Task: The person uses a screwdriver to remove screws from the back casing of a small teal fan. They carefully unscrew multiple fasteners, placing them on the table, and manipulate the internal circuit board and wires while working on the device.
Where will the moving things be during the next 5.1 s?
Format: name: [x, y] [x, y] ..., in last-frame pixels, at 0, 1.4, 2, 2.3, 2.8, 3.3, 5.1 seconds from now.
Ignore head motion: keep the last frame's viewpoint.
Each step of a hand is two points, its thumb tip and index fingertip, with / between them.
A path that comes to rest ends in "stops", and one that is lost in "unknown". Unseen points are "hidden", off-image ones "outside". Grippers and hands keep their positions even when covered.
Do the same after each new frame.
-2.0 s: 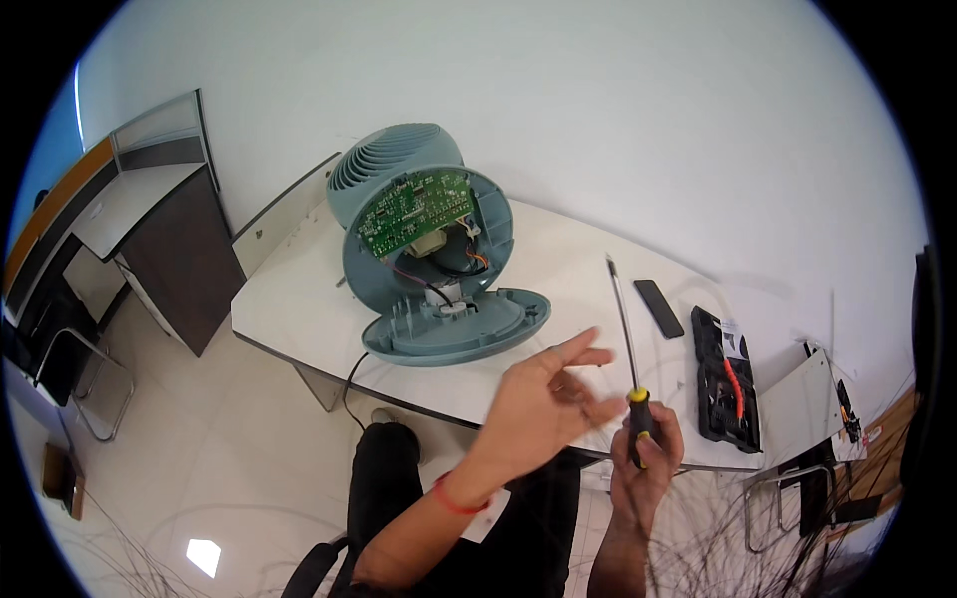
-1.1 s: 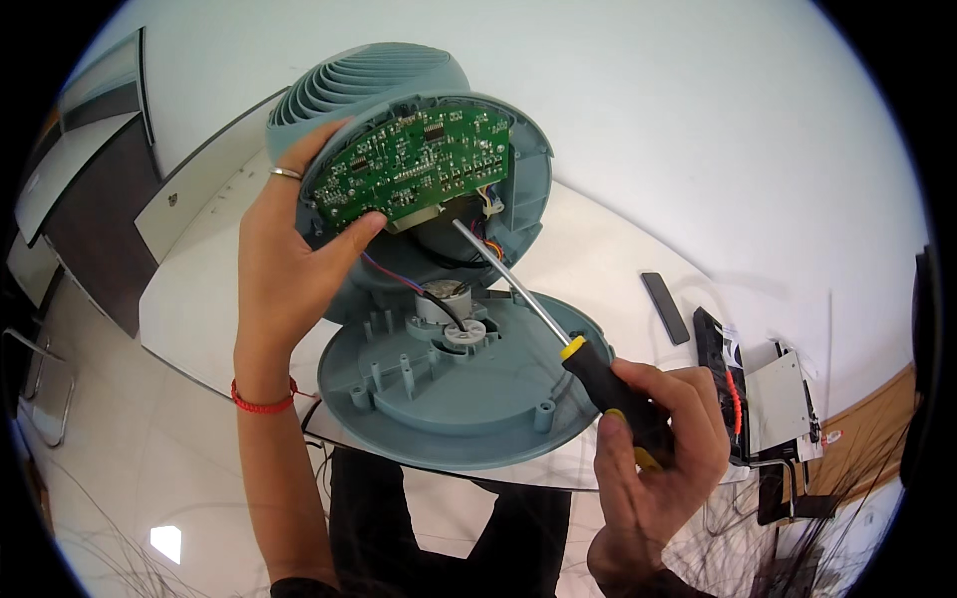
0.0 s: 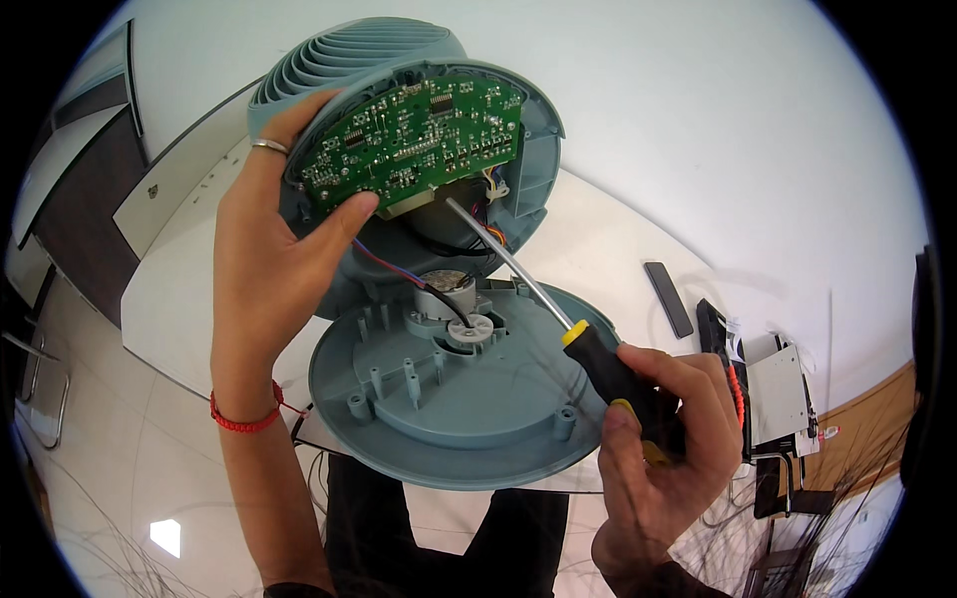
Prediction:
black and yellow screwdriver: [576, 335] [569, 314] [570, 323] [570, 322] [571, 318] [545, 300] [560, 306]
left hand: [368, 194]/[342, 100] [374, 219]/[359, 122] [384, 219]/[349, 126] [382, 216]/[342, 129] unknown
right hand: [616, 418]/[632, 359] [615, 395]/[678, 339] [620, 401]/[680, 341] [621, 405]/[686, 340] [617, 403]/[684, 342] [590, 383]/[645, 322] [586, 386]/[628, 346]

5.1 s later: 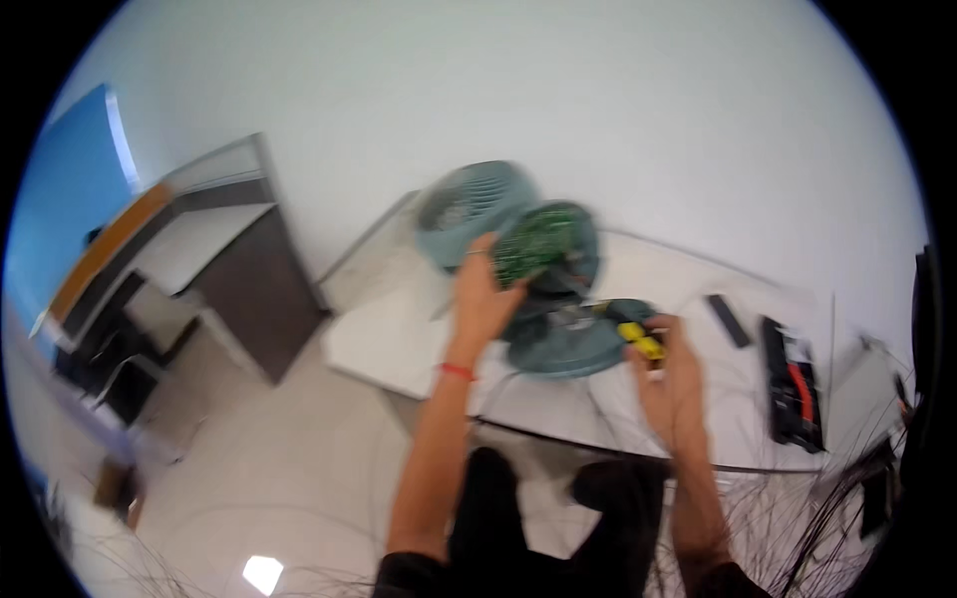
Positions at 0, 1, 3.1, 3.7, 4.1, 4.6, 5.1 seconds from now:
black and yellow screwdriver: [607, 309] hidden hidden [727, 381] [714, 380] [723, 390] [716, 389]
left hand: [520, 278]/[492, 235] [553, 273]/[519, 233] [563, 279]/[525, 247] [662, 404]/[669, 395] [646, 384]/[639, 376] [662, 384]/[661, 384] [657, 337]/[659, 337]

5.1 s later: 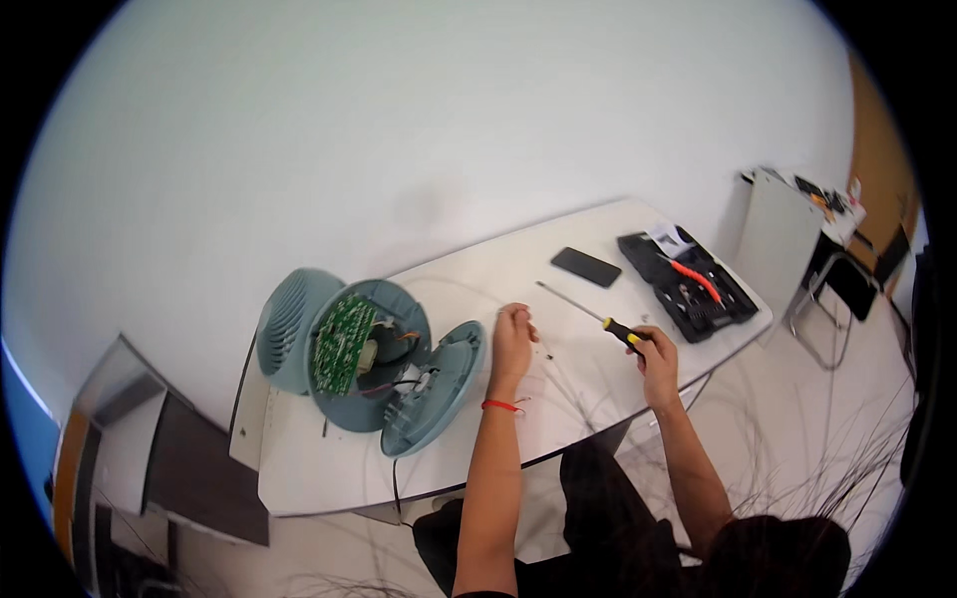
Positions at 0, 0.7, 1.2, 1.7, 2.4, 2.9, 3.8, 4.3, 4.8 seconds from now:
black and yellow screwdriver: [607, 323] [594, 338] [598, 338] [598, 339] [598, 340] [598, 338] [564, 289] [447, 317] [447, 338]
small dark screw: hidden [519, 315] [523, 315] [525, 316] [525, 318] [525, 310] [463, 261] [335, 331] [349, 336]
left hand: [524, 312]/[527, 310] [509, 316]/[509, 308] [513, 316]/[514, 309] [517, 316]/[518, 310] [520, 318]/[519, 308] [521, 315]/[518, 300] [586, 444]/[567, 412] [308, 337]/[293, 304] [325, 355]/[319, 333]
right hand: [638, 341]/[629, 331] [630, 349]/[620, 343] [633, 347]/[624, 341] [633, 349]/[624, 342] [636, 349]/[629, 341] [633, 349]/[624, 343] [608, 302]/[592, 288] [507, 317]/[490, 286] [500, 344]/[483, 312]

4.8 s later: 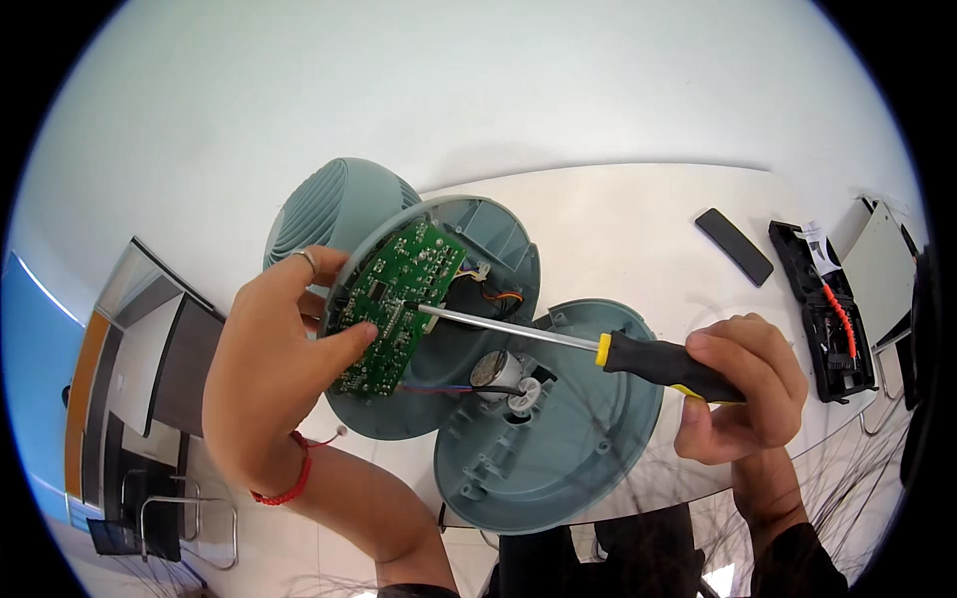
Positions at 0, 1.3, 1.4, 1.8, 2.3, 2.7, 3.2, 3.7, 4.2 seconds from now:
black and yellow screwdriver: [604, 350] [577, 364] [576, 370] [570, 375] [577, 367] [619, 357] [605, 353] [575, 363] [586, 357]
small dark screw: [411, 305] [408, 297] [407, 298] [405, 297] [410, 298] [426, 280] [411, 285] [394, 296] [398, 293]
left hand: [361, 328]/[354, 279] [367, 322]/[352, 271] [365, 322]/[352, 271] [367, 325]/[349, 271] [336, 309]/[298, 269] [544, 510]/[556, 459] [559, 503]/[570, 460] [539, 501]/[552, 456] [597, 499]/[617, 454]
right hand: [688, 388]/[696, 338] [654, 446]/[714, 394] [652, 448]/[713, 410] [658, 442]/[720, 416] [668, 438]/[742, 403] [690, 435]/[772, 407] [683, 430]/[771, 386] [665, 435]/[738, 390] [672, 430]/[738, 381]

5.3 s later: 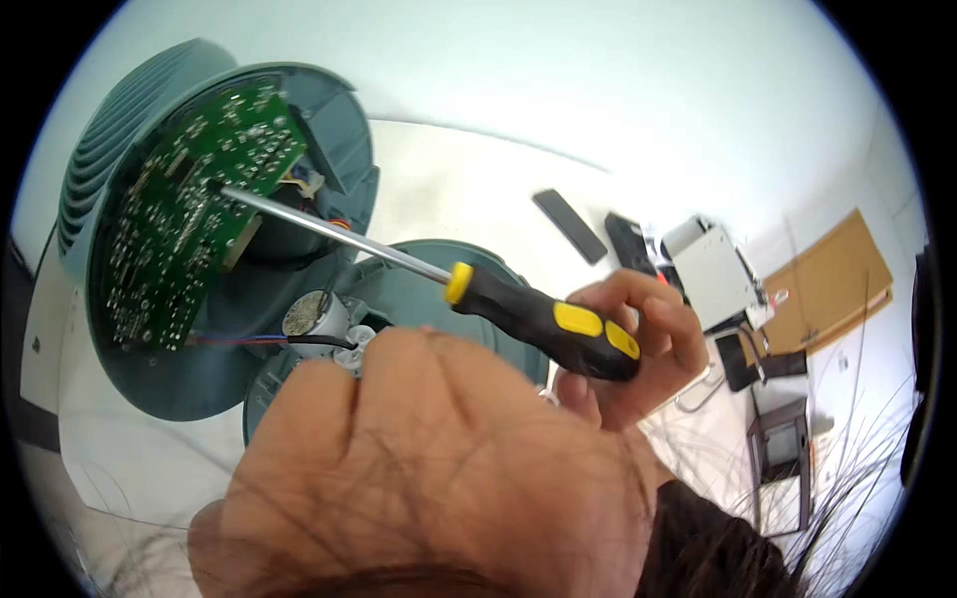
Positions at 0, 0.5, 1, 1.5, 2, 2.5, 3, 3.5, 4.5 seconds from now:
black and yellow screwdriver: [458, 283] [479, 287] [475, 299] [476, 294] [494, 291] [481, 294] [458, 297] stops
small dark screw: [214, 187] [248, 192] [262, 203] [259, 199] [328, 174] hidden hidden hidden hidden
left hand: [460, 435]/[481, 371] [453, 444]/[476, 379] [413, 436]/[434, 364] [441, 440]/[469, 367] [289, 203]/[378, 64] [235, 208]/[296, 158] [239, 227]/[298, 168] [227, 215]/[307, 154] [241, 214]/[319, 150]
right hand: [569, 370]/[655, 298] [578, 378]/[679, 318] [560, 380]/[667, 345] [556, 369]/[672, 333] [558, 375]/[628, 344] [529, 393]/[606, 367] [532, 378]/[551, 380] [534, 378]/[558, 357] [524, 398]/[562, 343]

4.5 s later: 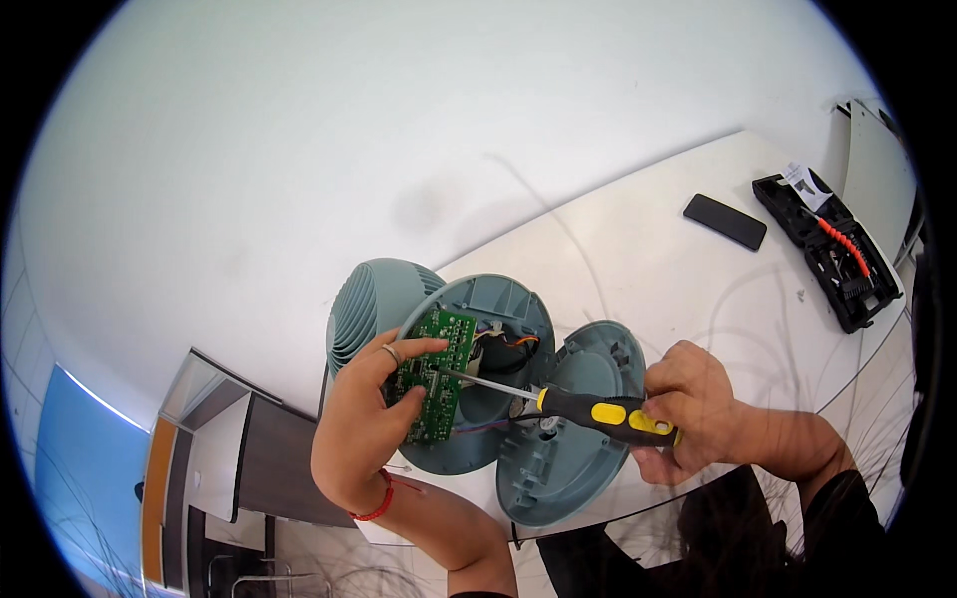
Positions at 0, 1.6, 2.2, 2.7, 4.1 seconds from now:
black and yellow screwdriver: [541, 399] [541, 408] [546, 406] [543, 402] [750, 286]
left hand: [415, 393]/[438, 346] [437, 386]/[454, 357] [441, 391]/[457, 363] [433, 393]/[453, 356] [677, 509]/[684, 485]
right hand: [614, 458]/[643, 407] [616, 463]/[635, 430] [620, 451]/[630, 421] [621, 446]/[623, 413] [810, 313]/[806, 278]

